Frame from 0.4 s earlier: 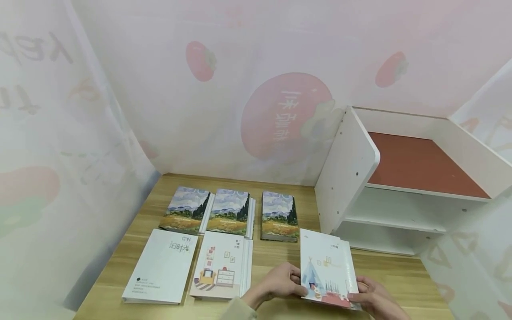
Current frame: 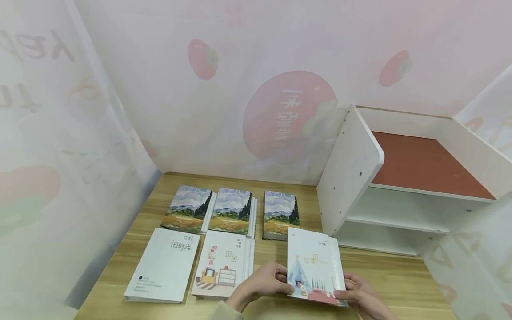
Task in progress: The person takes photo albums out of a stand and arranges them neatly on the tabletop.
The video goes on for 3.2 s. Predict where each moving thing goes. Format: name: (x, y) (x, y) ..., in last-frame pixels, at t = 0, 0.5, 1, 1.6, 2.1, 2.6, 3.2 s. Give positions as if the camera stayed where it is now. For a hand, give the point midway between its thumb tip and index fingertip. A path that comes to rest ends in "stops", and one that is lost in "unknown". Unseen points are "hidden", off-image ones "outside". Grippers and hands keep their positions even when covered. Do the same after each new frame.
white photo album with blue tent cover: (314, 266) (296, 266) (286, 270) (284, 273) (283, 272) (282, 272) hidden
left hand: (280, 285) (261, 289) (248, 288) stops
right hand: (327, 283) (309, 282) (301, 281) (297, 286) stops

